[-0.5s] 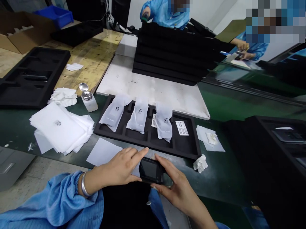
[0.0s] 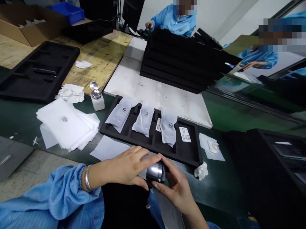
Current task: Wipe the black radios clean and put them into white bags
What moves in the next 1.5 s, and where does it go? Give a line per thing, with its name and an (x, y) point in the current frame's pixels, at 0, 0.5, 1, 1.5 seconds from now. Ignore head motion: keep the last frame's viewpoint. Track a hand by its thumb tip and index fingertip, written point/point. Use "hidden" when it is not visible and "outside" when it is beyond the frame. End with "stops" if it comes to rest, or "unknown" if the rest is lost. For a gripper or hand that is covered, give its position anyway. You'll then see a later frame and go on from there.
black radio: (152, 172) (146, 173) (150, 148) (160, 149)
translucent white bag: (117, 153) (124, 165) (144, 161) (164, 144)
left hand: (149, 186)/(161, 157) (149, 171)/(147, 172) (147, 143)/(150, 149) (148, 126)/(150, 124)
right hand: (155, 180)/(160, 156) (148, 181)/(152, 151) (140, 162)/(153, 126) (168, 139)/(166, 132)

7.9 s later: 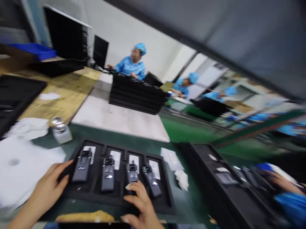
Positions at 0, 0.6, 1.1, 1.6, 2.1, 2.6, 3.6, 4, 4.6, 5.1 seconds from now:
crumpled white wiping cloth: (182, 179) (182, 179) (182, 179) (182, 179) (184, 175) (178, 183) (136, 182) (130, 180) (117, 173) (108, 175)
black radio: (82, 167) (83, 166) (93, 152) stops
black radio: (108, 175) (107, 169) (118, 154) stops
black radio: (132, 177) (132, 177) (130, 180) (134, 170) (137, 158) (137, 161) stops
black radio: (152, 181) (152, 181) (151, 178) (150, 175) (155, 168) stops
left hand: (69, 171)/(72, 162) (88, 172)/(85, 152) (104, 157)/(101, 141) (139, 177)/(137, 154) (140, 160)/(140, 149) (153, 170)/(156, 164) (135, 180)/(132, 161) (127, 177)/(126, 171) (112, 177)/(117, 171) (102, 171)/(104, 170)
right hand: (124, 219)/(125, 199) (103, 172)/(109, 158) (132, 158)/(138, 150) (150, 175)/(155, 165) (185, 171)/(185, 170) (188, 180)/(180, 177) (144, 173)/(137, 176) (136, 182)/(136, 180) (114, 176)/(112, 171) (108, 173)/(107, 173)

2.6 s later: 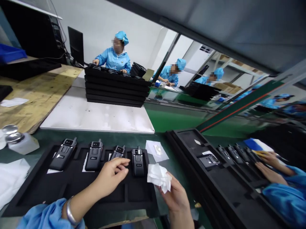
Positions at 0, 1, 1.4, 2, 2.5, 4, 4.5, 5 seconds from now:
crumpled white wiping cloth: (159, 177) (108, 185) (102, 184) (84, 179) (76, 182) outside stops
left hand: (126, 169)/(130, 162) (96, 186)/(102, 163) (86, 185)/(92, 176) (64, 188)/(80, 178) (61, 181)/(66, 179) outside/(78, 220) (75, 214)/(87, 207) (75, 219)/(87, 209)
right hand: (164, 174)/(159, 171) (112, 175)/(107, 178) (102, 187)/(105, 184) (72, 186)/(74, 178) (66, 182)/(70, 181) (74, 224)/(76, 203) unknown

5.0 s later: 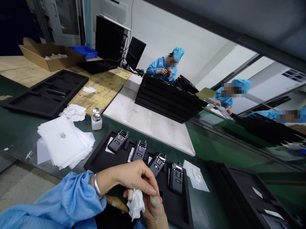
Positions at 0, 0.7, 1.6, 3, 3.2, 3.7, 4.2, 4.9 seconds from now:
crumpled white wiping cloth: (136, 204) (147, 181) (130, 158) (144, 144) (149, 142) (120, 144) (117, 139) (167, 156)
black radio: (118, 141) (118, 141) (118, 141) (122, 141) (120, 143) (111, 153) (114, 152) (118, 141)
left hand: (159, 197)/(158, 194) (138, 155)/(135, 159) (115, 163)/(122, 160) (126, 141)/(125, 124) (121, 147)/(123, 127) (111, 159)/(106, 138) (112, 157)/(109, 136) (142, 146)/(140, 129)
right hand: (154, 196)/(136, 172) (151, 182)/(147, 174) (130, 157)/(131, 152) (146, 144)/(144, 142) (149, 144)/(145, 141) (127, 147)/(117, 148) (125, 145)/(115, 145) (170, 162)/(164, 155)

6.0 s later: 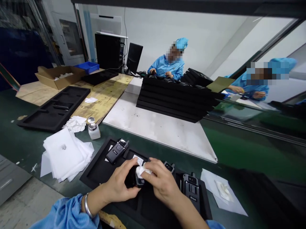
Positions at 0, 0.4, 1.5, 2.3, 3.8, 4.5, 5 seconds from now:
crumpled white wiping cloth: (142, 171) (200, 183) (170, 192) outside outside (248, 227) (194, 177)
black radio: (136, 177) (137, 157) (138, 163) stops
black radio: (166, 171) (166, 171) (169, 196) (158, 171) stops
black radio: (191, 191) (191, 191) (191, 191) (200, 193) (196, 190) (190, 189) (189, 192)
left hand: (135, 186)/(135, 160) (151, 160)/(149, 143) (166, 204)/(171, 176) (204, 203)/(201, 168) (197, 206)/(198, 182) outside/(192, 208) outside/(192, 208)
right hand: (153, 172)/(142, 172) (207, 191)/(200, 182) (185, 189)/(171, 186) outside/(249, 225) (263, 228)/(260, 221) outside (207, 183)/(191, 175)

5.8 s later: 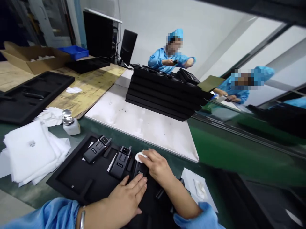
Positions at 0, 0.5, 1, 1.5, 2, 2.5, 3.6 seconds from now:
crumpled white wiping cloth: (141, 156) (118, 150) (123, 149) (103, 149) (89, 157) (114, 180) outside
left hand: (143, 212)/(148, 185) (126, 203)/(129, 176) (112, 196)/(118, 173) (98, 187)/(101, 166) (88, 186)/(91, 181) (90, 186)/(95, 180) (98, 187)/(101, 179)
right hand: (148, 159)/(137, 157) (130, 150)/(120, 150) (129, 148)/(117, 148) (114, 149)/(102, 150) (95, 163)/(87, 157) (127, 181)/(116, 175) outside/(225, 224)

